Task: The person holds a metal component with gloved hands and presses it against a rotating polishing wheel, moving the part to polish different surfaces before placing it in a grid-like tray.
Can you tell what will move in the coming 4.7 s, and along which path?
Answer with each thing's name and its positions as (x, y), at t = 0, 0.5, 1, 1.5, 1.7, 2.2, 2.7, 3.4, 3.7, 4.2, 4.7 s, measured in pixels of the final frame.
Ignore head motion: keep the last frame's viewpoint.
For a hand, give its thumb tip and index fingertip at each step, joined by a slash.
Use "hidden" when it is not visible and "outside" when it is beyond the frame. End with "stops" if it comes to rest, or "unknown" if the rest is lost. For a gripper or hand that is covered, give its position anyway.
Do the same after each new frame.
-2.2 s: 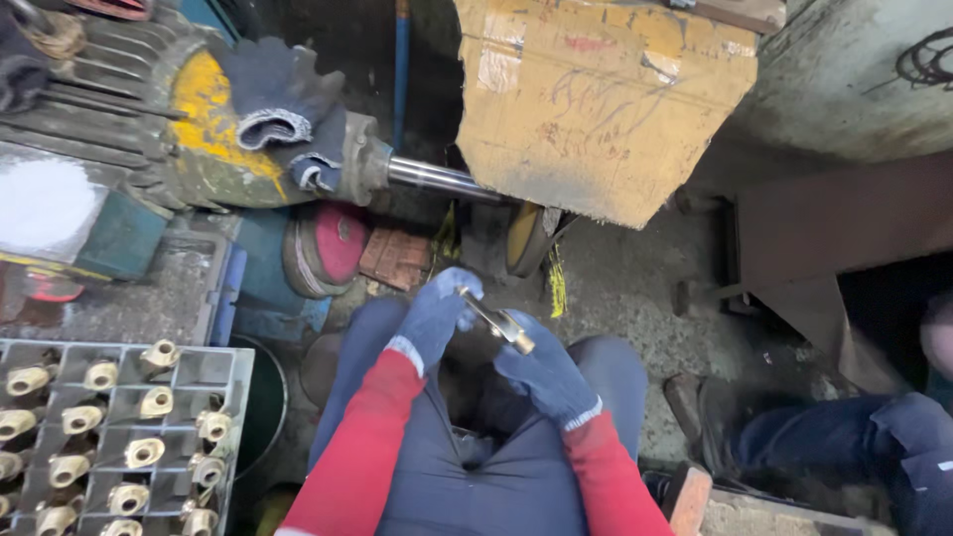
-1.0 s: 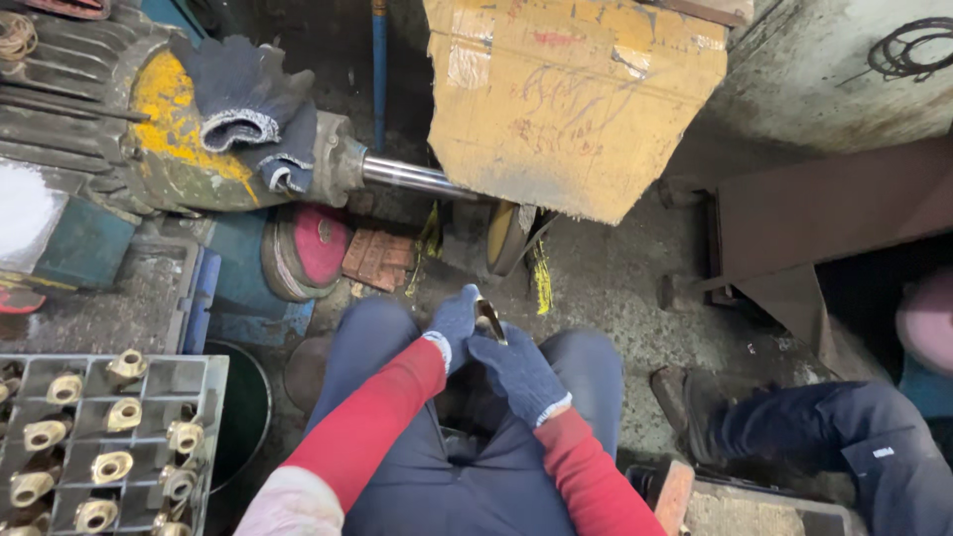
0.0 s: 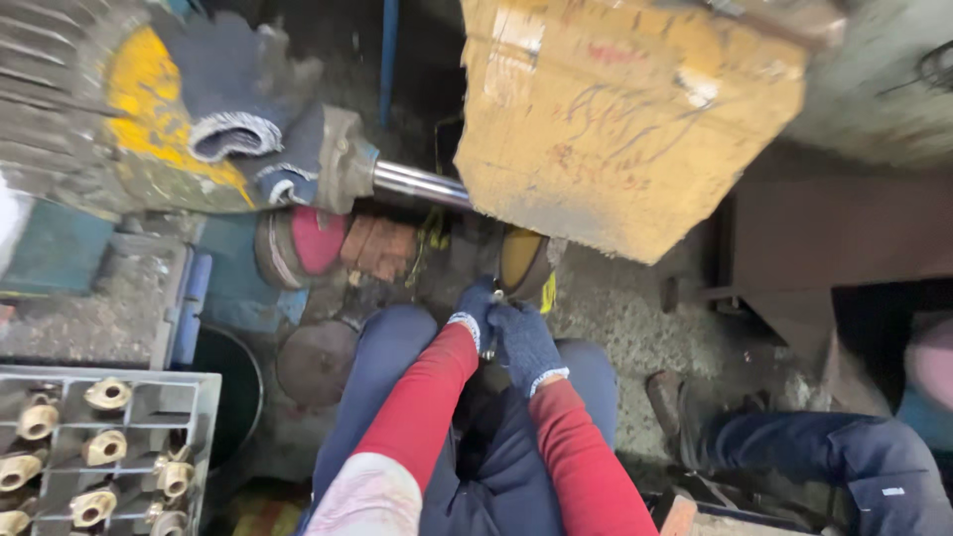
brass lever handle: (494, 310) (491, 349) (490, 382) (484, 384) (485, 385) (481, 381) (478, 383) (488, 367) (541, 369) (520, 395) (507, 323)
left hand: (498, 283)/(506, 287) (461, 296)/(485, 305) (462, 334)/(483, 332) (460, 326)/(459, 346) (467, 332)/(460, 348) (466, 329)/(469, 339) (462, 331)/(473, 343) (449, 317)/(461, 328) (493, 382)/(488, 375) (508, 347)/(524, 344) (506, 304)/(509, 304)
right hand: (497, 315)/(494, 319) (480, 398)/(485, 359) (483, 427)/(488, 381) (472, 423)/(493, 379) (475, 419)/(488, 383) (476, 427)/(468, 405) (469, 427)/(471, 398) (490, 404)/(496, 371) (508, 394)/(518, 369) (542, 378)/(506, 391) (487, 355)/(493, 358)

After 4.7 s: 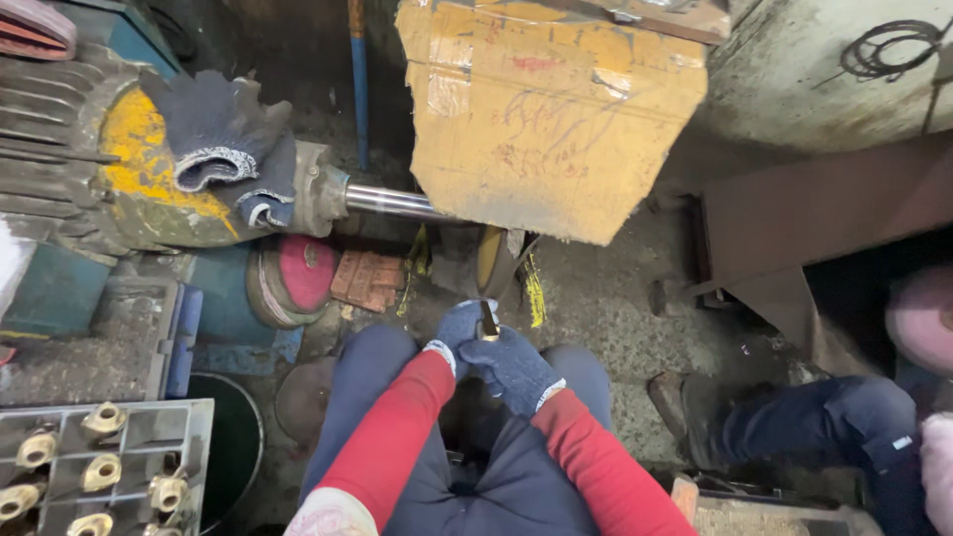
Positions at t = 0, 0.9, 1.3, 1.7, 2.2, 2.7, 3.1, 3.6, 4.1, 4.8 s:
brass lever handle: (487, 320) (490, 314) (490, 312) (478, 318) (473, 396) (502, 408) (529, 412) (514, 410) (494, 403) (487, 309)
left hand: (489, 305)/(491, 305) (487, 301)/(496, 305) (483, 291)/(491, 293) (460, 289)/(468, 278) (454, 347)/(471, 320) (455, 384)/(462, 354) (490, 462)/(491, 429) (474, 383)/(473, 355) (497, 344)/(512, 357) (470, 284)/(488, 297)
right hand: (464, 348)/(471, 351) (467, 323)/(471, 321) (469, 318)/(471, 317) (463, 361)/(458, 338) (455, 442)/(462, 384) (512, 446)/(504, 385) (570, 401)/(529, 368) (549, 393)/(501, 380) (512, 383)/(480, 386) (472, 316)/(488, 332)

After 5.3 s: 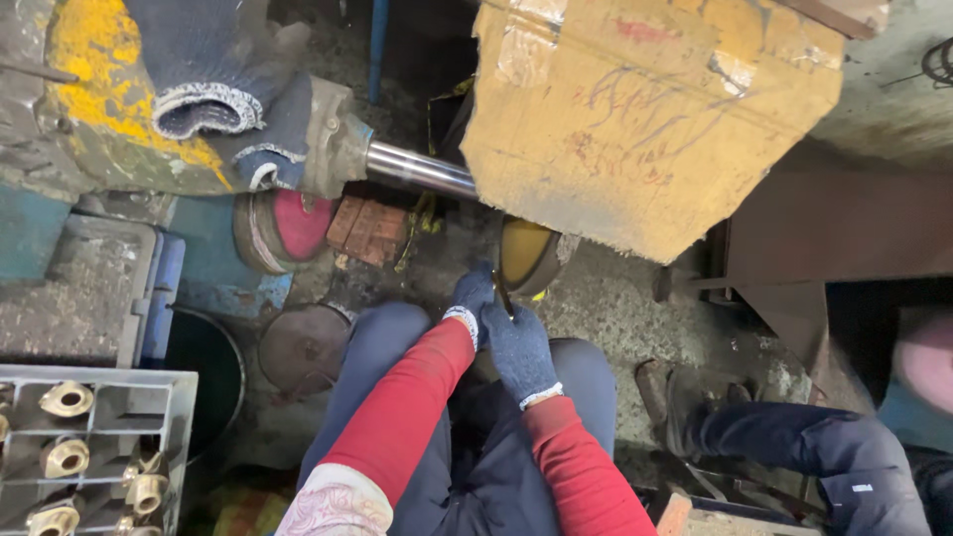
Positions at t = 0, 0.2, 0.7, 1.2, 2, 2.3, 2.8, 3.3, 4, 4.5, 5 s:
brass lever handle: (503, 295) (506, 296) (505, 293) (508, 295) (479, 305) (484, 324) (505, 314) (515, 309) (510, 317) (509, 291) (483, 339)
left hand: (492, 263)/(494, 276) (505, 273)/(500, 274) (486, 259)/(493, 278) (487, 259)/(494, 277) (455, 247)/(479, 265) (462, 256)/(488, 269) (491, 265)/(508, 284) (507, 271)/(518, 283) (506, 286)/(512, 286) (490, 260)/(503, 268) (448, 281)/(479, 295)
right hand: (490, 307)/(495, 320) (491, 310)/(493, 329) (489, 311)/(490, 327) (490, 309)/(489, 321) (465, 358)/(482, 340) (458, 373)/(483, 351) (491, 340)/(502, 343) (504, 316)/(514, 330) (498, 310)/(502, 319) (502, 285)/(506, 290) (476, 392)/(489, 381)

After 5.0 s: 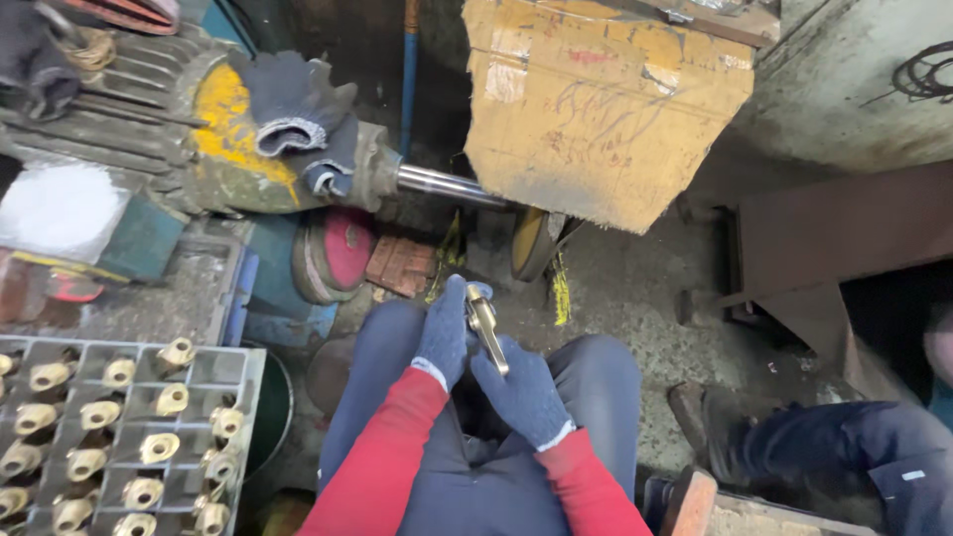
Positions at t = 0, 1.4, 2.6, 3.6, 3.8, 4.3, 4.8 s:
brass lever handle: (485, 328) (482, 358) (509, 353) (503, 349) (501, 352) (494, 356) (476, 421)
left hand: (457, 285)/(484, 298) (448, 322)/(472, 306) (469, 336)/(485, 321) (465, 327)/(476, 307) (464, 326)/(476, 306) (457, 324)/(471, 307) (457, 351)/(484, 348)
right hand: (477, 361)/(489, 357) (489, 394)/(500, 359) (535, 373)/(541, 342) (526, 374)/(534, 341) (525, 379)/(531, 346) (508, 380)/(519, 355) (461, 448)/(490, 437)

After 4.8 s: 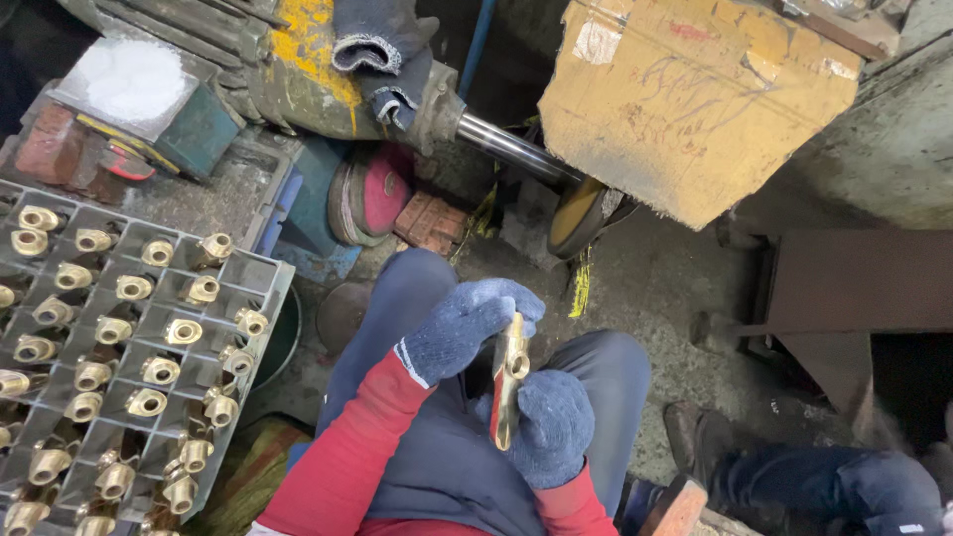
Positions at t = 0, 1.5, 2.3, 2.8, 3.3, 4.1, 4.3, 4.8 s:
brass lever handle: (509, 378) (509, 380) (539, 340) (529, 368) (574, 335) (556, 293) (553, 293) (545, 287)
left hand: (508, 305)/(531, 310) (510, 306)/(536, 312) (501, 292)/(519, 282) (537, 309)/(549, 305) (551, 356)/(538, 336) (553, 282)/(548, 305) (548, 278)/(537, 304) (534, 266)/(530, 301)
right hand: (486, 403)/(522, 396) (494, 402)/(521, 392) (536, 369)/(554, 343) (528, 370)/(531, 348) (554, 351)/(559, 321) (575, 285)/(560, 295) (567, 286)/(560, 293) (549, 296)/(562, 284)

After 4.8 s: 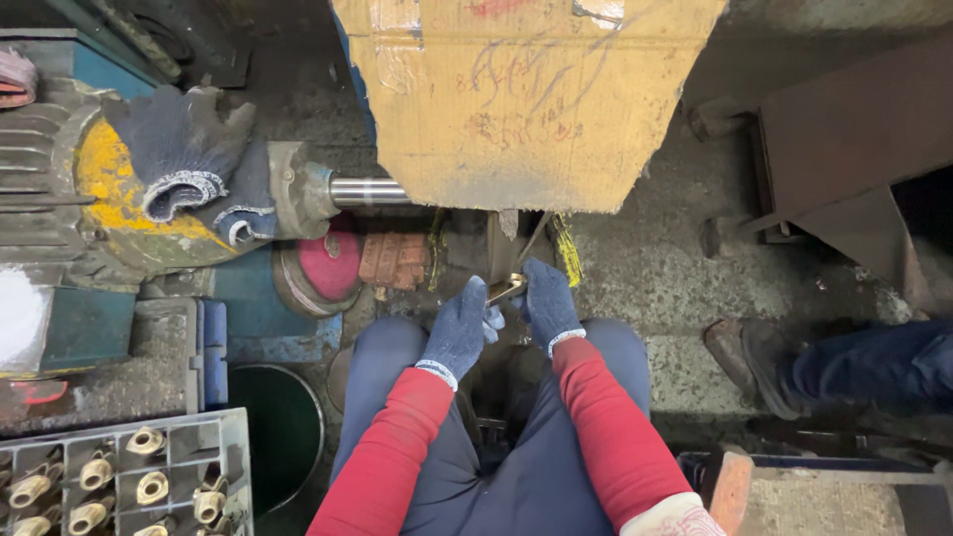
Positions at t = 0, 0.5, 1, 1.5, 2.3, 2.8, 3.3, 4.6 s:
brass lever handle: (505, 290) (497, 286) (497, 283) (501, 283) (491, 397) (516, 336) (500, 295) (500, 286)
left hand: (479, 280)/(493, 315) (463, 266)/(475, 289) (462, 265)/(479, 291) (468, 262)/(484, 287) (449, 314)/(481, 320) (468, 310)/(487, 329) (466, 261)/(478, 286) (464, 263)/(476, 295)
right hand: (517, 293)/(525, 277) (516, 288)/(529, 275) (516, 286)/(533, 276) (522, 284)/(537, 273) (502, 437)/(474, 387) (497, 359)/(496, 318) (516, 310)/(522, 296) (540, 271)/(538, 282)

